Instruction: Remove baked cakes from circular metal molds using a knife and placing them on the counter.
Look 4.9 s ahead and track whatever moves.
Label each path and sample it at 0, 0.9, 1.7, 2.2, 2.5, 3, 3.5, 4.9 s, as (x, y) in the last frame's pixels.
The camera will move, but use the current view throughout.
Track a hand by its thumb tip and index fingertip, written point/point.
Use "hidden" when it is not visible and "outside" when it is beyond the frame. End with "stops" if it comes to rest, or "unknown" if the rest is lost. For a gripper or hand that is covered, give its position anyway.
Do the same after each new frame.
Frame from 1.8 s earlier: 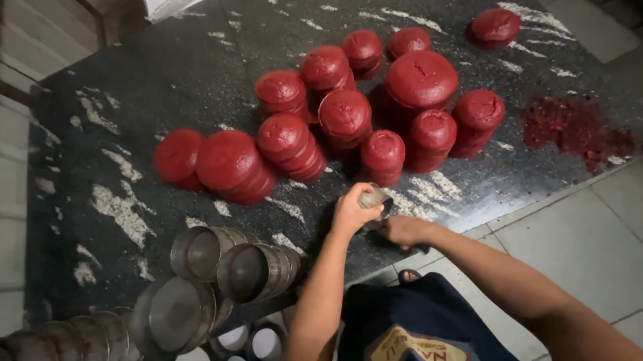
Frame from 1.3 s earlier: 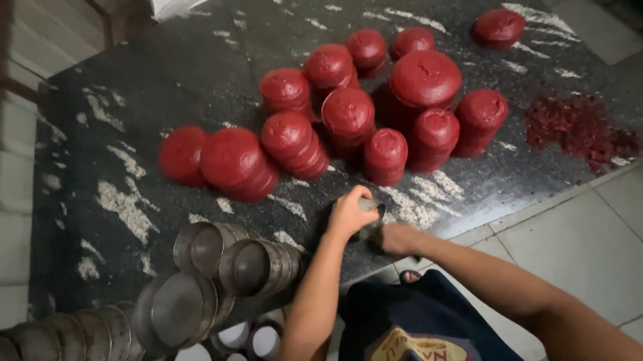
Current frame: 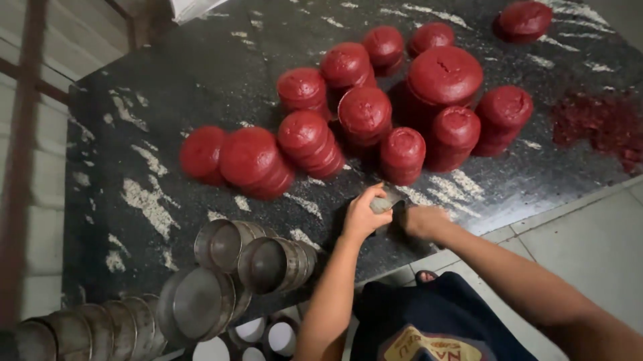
small round metal mold: (386, 208) (376, 211) (371, 202) (376, 198) (381, 197) (378, 198) (371, 206) (391, 213)
black-handled knife: (402, 214) (395, 210) (382, 225) (416, 243) (410, 222) (443, 217) (417, 227) (405, 226)
left hand: (390, 212)/(382, 194) (385, 215)/(373, 198) (371, 197)/(358, 187) (379, 205)/(367, 185) (390, 211)/(379, 186) (393, 222)/(390, 193) (358, 215)/(345, 202) (383, 223)/(368, 199)
right hand: (402, 227)/(411, 229) (406, 223)/(412, 217) (397, 254)/(383, 221) (426, 252)/(417, 235) (428, 240)/(414, 214) (442, 236)/(447, 219) (422, 244)/(416, 235) (410, 243)/(405, 212)

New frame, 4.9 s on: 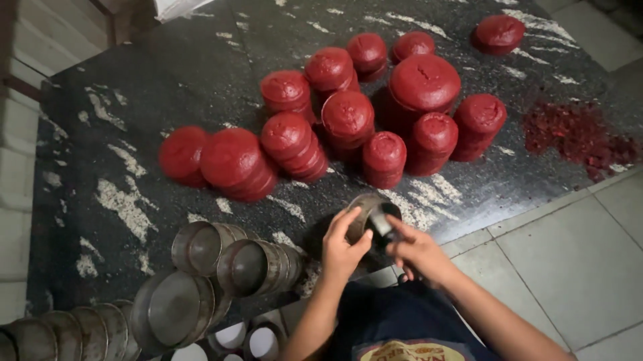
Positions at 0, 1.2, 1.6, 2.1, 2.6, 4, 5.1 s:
small round metal mold: (373, 220) (367, 224) (368, 222) (359, 217) (370, 228) (363, 199) (346, 224)
black-handled knife: (387, 233) (389, 234) (389, 233) (396, 238) (434, 237) (402, 249) (429, 234)
left hand: (365, 229)/(351, 206) (365, 236)/(352, 213) (364, 233)/(353, 209) (357, 214)/(348, 195) (364, 250)/(377, 224) (367, 221)/(345, 189) (342, 245)/(326, 215)
right hand: (392, 250)/(387, 219) (394, 246)/(386, 223) (394, 242)/(385, 221) (403, 248)/(395, 245) (437, 246)/(434, 258) (420, 272)/(404, 242) (427, 248)/(428, 239)

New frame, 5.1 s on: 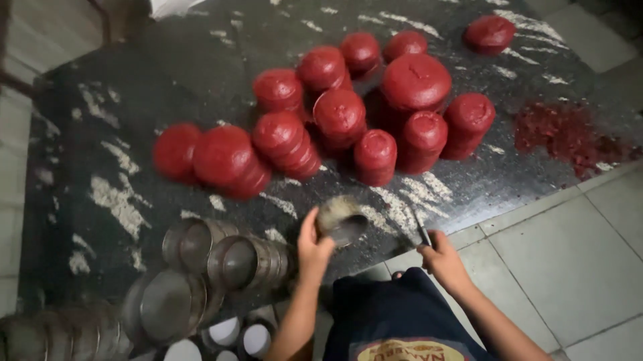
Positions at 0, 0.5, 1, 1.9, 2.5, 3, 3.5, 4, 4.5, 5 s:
small round metal mold: (342, 222) (344, 245) (343, 235) (276, 205) stops
black-handled knife: (423, 232) (389, 237) (399, 237) (350, 255) (431, 220) (373, 238) (401, 228) (397, 216) (377, 234) (352, 249)
left hand: (337, 242)/(321, 212) (353, 233)/(349, 213) (332, 221)/(333, 200) (310, 230)/(287, 230) (325, 242)/(340, 230) (332, 233)/(364, 218) (323, 254)/(354, 219) (309, 250)/(351, 212) (297, 236)/(346, 211) (297, 228)/(348, 204)
right hand: (421, 246)/(422, 237) (392, 244)/(395, 245) (411, 246)/(408, 261) (366, 272)/(355, 249) (426, 226)/(437, 213) (378, 245)/(387, 247) (398, 228)/(402, 238) (400, 223)/(401, 237) (380, 232)/(385, 238) (360, 255)/(366, 249)

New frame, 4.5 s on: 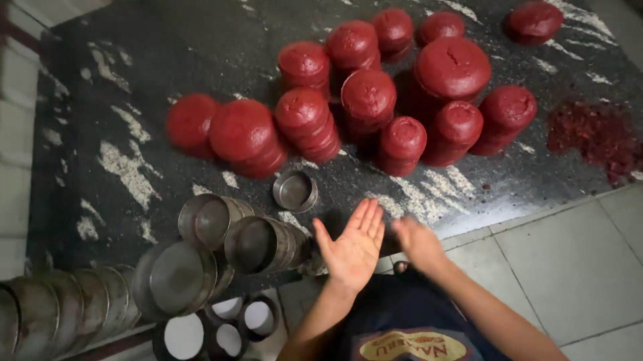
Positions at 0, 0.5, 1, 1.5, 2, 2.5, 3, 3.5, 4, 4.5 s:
black-handled knife: (394, 226) (367, 238) (371, 229) (385, 224) (368, 232) (386, 232) (383, 223) (385, 223) (384, 241) (379, 249)
left hand: (315, 221)/(367, 200) (316, 213)/(369, 193) (374, 241)/(368, 204) (390, 251)/(360, 198) (393, 269)/(385, 208) (406, 282)/(382, 207) (350, 260)/(383, 209) (329, 232)/(372, 204) (319, 229)/(359, 206) (322, 246)/(381, 227)
right hand: (398, 224)/(402, 230) (376, 246)/(382, 240) (383, 235)/(383, 237) (396, 224)/(393, 229) (382, 241)/(381, 236) (394, 235)/(400, 242) (389, 232)/(398, 230) (396, 233)/(405, 232) (391, 248)/(403, 248) (391, 243)/(388, 243)

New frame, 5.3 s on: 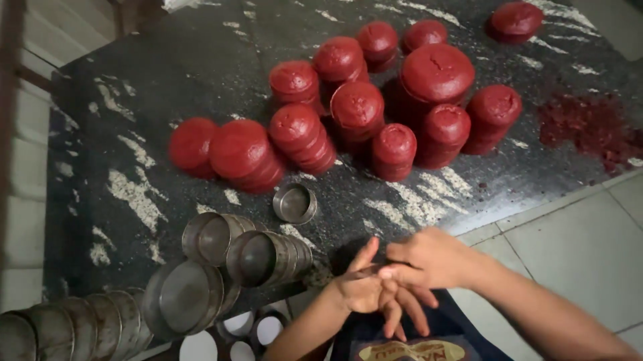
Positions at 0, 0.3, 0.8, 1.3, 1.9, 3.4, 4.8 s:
black-handled knife: (370, 271) (370, 240) (368, 258) (389, 280) (407, 255) (421, 232) (375, 234)
left hand: (365, 232)/(420, 302) (360, 231)/(432, 297) (358, 235)/(436, 321) (384, 234)/(449, 310) (392, 243)/(449, 301) (409, 258)/(405, 252) (361, 259)/(383, 260)
right hand: (387, 274)/(407, 264) (387, 247)/(402, 238) (385, 264)/(398, 244) (397, 286)/(417, 271) (421, 253)/(435, 253) (457, 212)/(392, 180) (413, 289)/(405, 263)

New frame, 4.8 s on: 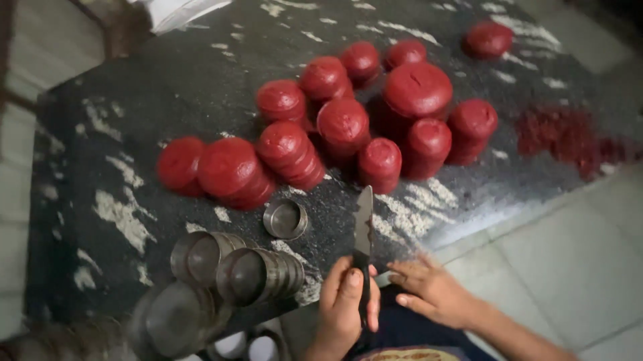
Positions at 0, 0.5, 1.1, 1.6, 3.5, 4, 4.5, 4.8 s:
black-handled knife: (363, 246) (382, 250) (441, 237) (399, 243) (560, 194) (584, 195) (575, 226) (544, 231)
dark round metal mold: (244, 277) (244, 277) (242, 270) (232, 280) (359, 263) (351, 271) (399, 240) (438, 220)
left hand: (349, 270)/(371, 272) (376, 282)/(373, 261) (238, 299)/(231, 294) (203, 296)/(197, 304) (334, 285)/(325, 274) (326, 288)/(325, 274) (383, 238)/(365, 240) (425, 219)/(405, 202)
right hand: (401, 302)/(392, 276) (385, 267)/(386, 250) (452, 254)/(444, 228) (416, 268)/(413, 242) (577, 222)/(569, 201) (589, 199)/(577, 213) (561, 237)/(568, 237) (536, 252)/(540, 240)

